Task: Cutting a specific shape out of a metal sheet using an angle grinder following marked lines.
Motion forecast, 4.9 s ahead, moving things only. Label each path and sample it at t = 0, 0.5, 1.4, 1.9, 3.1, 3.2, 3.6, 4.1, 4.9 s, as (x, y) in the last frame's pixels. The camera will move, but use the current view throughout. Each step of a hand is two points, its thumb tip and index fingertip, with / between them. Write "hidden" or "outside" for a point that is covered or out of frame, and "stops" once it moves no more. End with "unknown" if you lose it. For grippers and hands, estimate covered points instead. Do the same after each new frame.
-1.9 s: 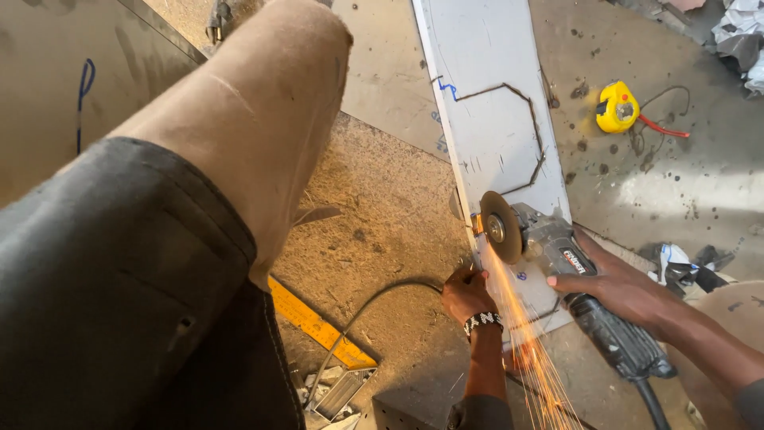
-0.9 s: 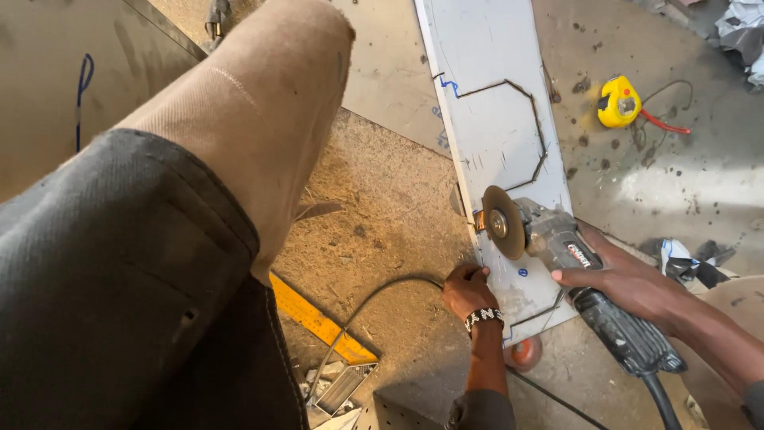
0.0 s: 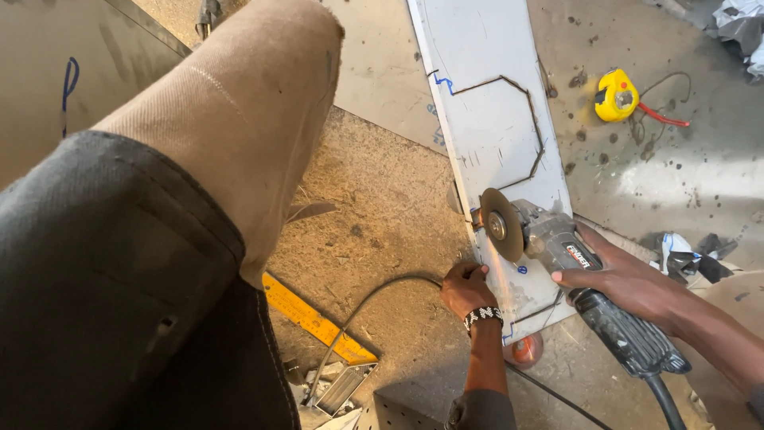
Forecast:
angle grinder: (583, 281) (582, 280) (608, 297) (587, 287) (619, 271) (631, 281) outside outside outside
long marked metal sheet: (489, 119) (490, 120) (495, 138) (490, 131) (492, 126) (491, 127) (492, 145) (491, 130) (496, 104)
octagonal metal cutout with tabs: (523, 274) (522, 273) (524, 284) (522, 276) (522, 272) (520, 275) (519, 281) (513, 259) (510, 230)
left hand: (483, 273)/(481, 268) (481, 273)/(479, 268) (480, 280)/(475, 273) (481, 277)/(476, 269) (482, 275)/(479, 268) (481, 274)/(478, 268) (484, 286)/(476, 282) (481, 279)/(454, 278) (510, 302)/(476, 265)
right hand: (561, 278)/(573, 226) (560, 278)/(568, 224) (586, 296)/(589, 233) (564, 288)/(577, 232) (605, 266)/(614, 217) (622, 275)/(627, 226) outside outside outside

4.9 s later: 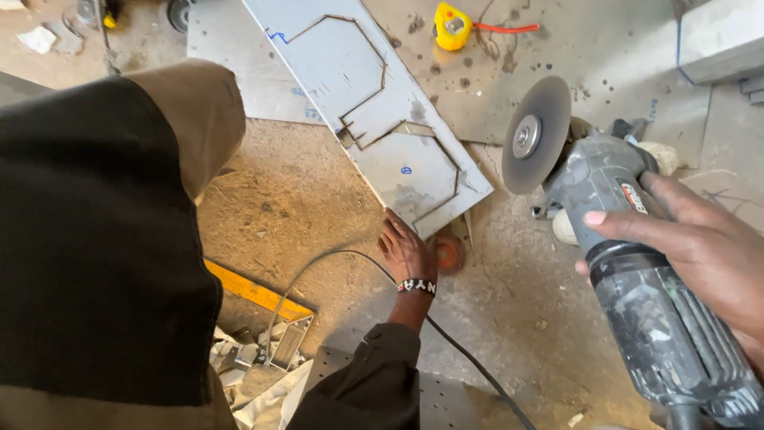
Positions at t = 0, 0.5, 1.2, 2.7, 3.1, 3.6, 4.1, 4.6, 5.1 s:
angle grinder: (623, 245) (590, 241) (525, 319) (516, 312) (512, 313) (514, 313) (507, 309) (507, 310) (504, 302)
long marked metal sheet: (338, 69) (338, 67) (353, 110) (355, 111) (357, 114) (357, 121) (356, 124) (356, 122) (357, 110)
left hand: (435, 236)/(385, 210) (397, 210)/(388, 209) (389, 200)/(391, 214) stops
right hand: (601, 215)/(632, 169) (544, 219)/(569, 161) (505, 333)/(516, 259) (496, 330)/(512, 254) (490, 330)/(501, 249) (496, 331)/(508, 257) (489, 328)/(500, 251) (485, 327)/(492, 248) (483, 319)/(499, 246)

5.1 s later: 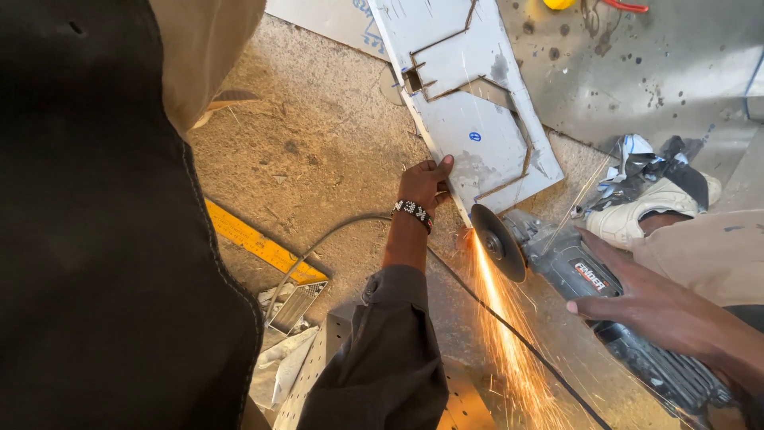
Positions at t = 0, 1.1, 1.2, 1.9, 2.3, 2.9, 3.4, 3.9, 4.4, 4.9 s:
angle grinder: (591, 294) (585, 285) (585, 285) (586, 285) (595, 286) (598, 289) (591, 288) (583, 283) stops
long marked metal sheet: (437, 38) (434, 19) (434, 19) (434, 16) (436, 14) (438, 32) (435, 37) (432, 29) (430, 21) (431, 18)
right hand: (573, 310)/(585, 234) (566, 298)/(582, 229) (567, 304)/(584, 233) (571, 302)/(580, 229) (580, 303)/(587, 231) (581, 304)/(586, 226) (573, 304)/(579, 228) (568, 292)/(587, 319) (562, 293)/(588, 237) (558, 293)/(578, 232)

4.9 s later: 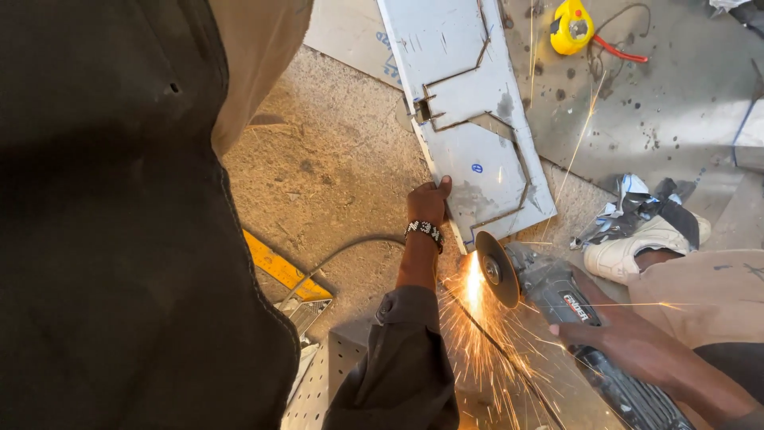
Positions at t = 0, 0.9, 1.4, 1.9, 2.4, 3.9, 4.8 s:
angle grinder: (573, 322) (570, 303) (571, 308) (569, 312) (568, 301) (586, 313) (752, 313)
long marked metal sheet: (448, 55) (446, 53) (447, 53) (445, 51) (446, 52) (451, 50) (491, 30)
octagonal metal cutout with tabs: (476, 168) (478, 167) (478, 168) (477, 166) (478, 166) (481, 168) (456, 135)
left hand: (447, 181)/(447, 197) (447, 180)/(447, 196) (449, 181)/(450, 194) (449, 180)/(449, 195) (450, 178)/(450, 193) (452, 178)/(453, 187) (407, 140)/(412, 138)
right hand: (555, 330)/(575, 271) (554, 313)/(577, 257) (551, 316)/(567, 254) (555, 320)/(572, 262) (554, 309)/(575, 250) (572, 323)/(587, 263) (756, 298)/outside

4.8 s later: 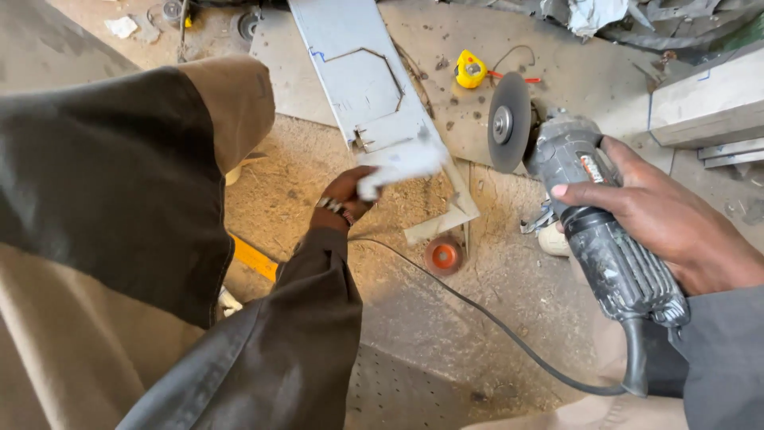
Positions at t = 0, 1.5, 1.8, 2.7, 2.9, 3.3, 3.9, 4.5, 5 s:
angle grinder: (587, 215) (626, 145) (591, 161) (524, 203) (508, 244) (497, 267) (498, 248) stops
octagonal metal cutout with tabs: (403, 158) outside outside (377, 42) (371, 114) (395, 170) (394, 186) stops
left hand: (365, 168)/(371, 167) outside outside (345, 64)/(347, 60) (347, 132)/(349, 127) (372, 187)/(371, 182) (389, 221)/(378, 207) stops
right hand: (568, 196)/(580, 144) (620, 149)/(628, 52) (573, 169)/(575, 75) (509, 207)/(545, 138) (487, 243)/(516, 191) (482, 259)/(513, 237) (484, 242)/(507, 221) stops

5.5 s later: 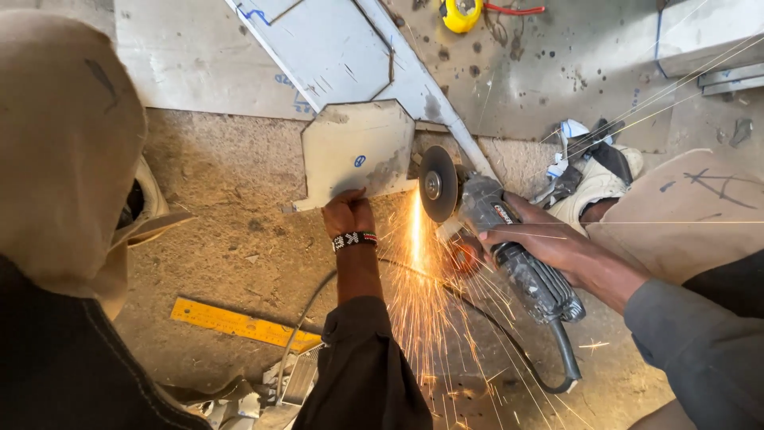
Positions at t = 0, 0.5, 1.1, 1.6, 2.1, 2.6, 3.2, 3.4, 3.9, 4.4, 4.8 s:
angle grinder: (499, 236) (500, 237) (501, 233) (497, 233) (490, 237) (490, 236) (492, 234) (496, 221) (494, 229) (492, 218) (518, 217)
octagonal metal cutout with tabs: (358, 156) (361, 165) (361, 160) (361, 162) (360, 165) (359, 167) (359, 164) (363, 159) (363, 164) (364, 165) (373, 136)
left hand: (360, 197)/(352, 189) (361, 201)/(359, 195) (361, 198)/(356, 189) (359, 197)/(356, 193) (356, 200)/(357, 195) (358, 201)/(354, 195) (367, 197)/(361, 191) (369, 196)/(368, 191) (365, 197)/(359, 189) (367, 201)/(363, 190) (374, 183)/(373, 173)
right hand: (492, 239)/(502, 203) (486, 237)/(507, 196) (499, 235)/(508, 199) (477, 233)/(502, 195) (456, 244)/(489, 200) (479, 240)/(500, 203) (480, 233)/(502, 202) (480, 224)/(505, 191) (482, 233)/(500, 195) (482, 222)/(503, 185) (501, 228)/(515, 182)

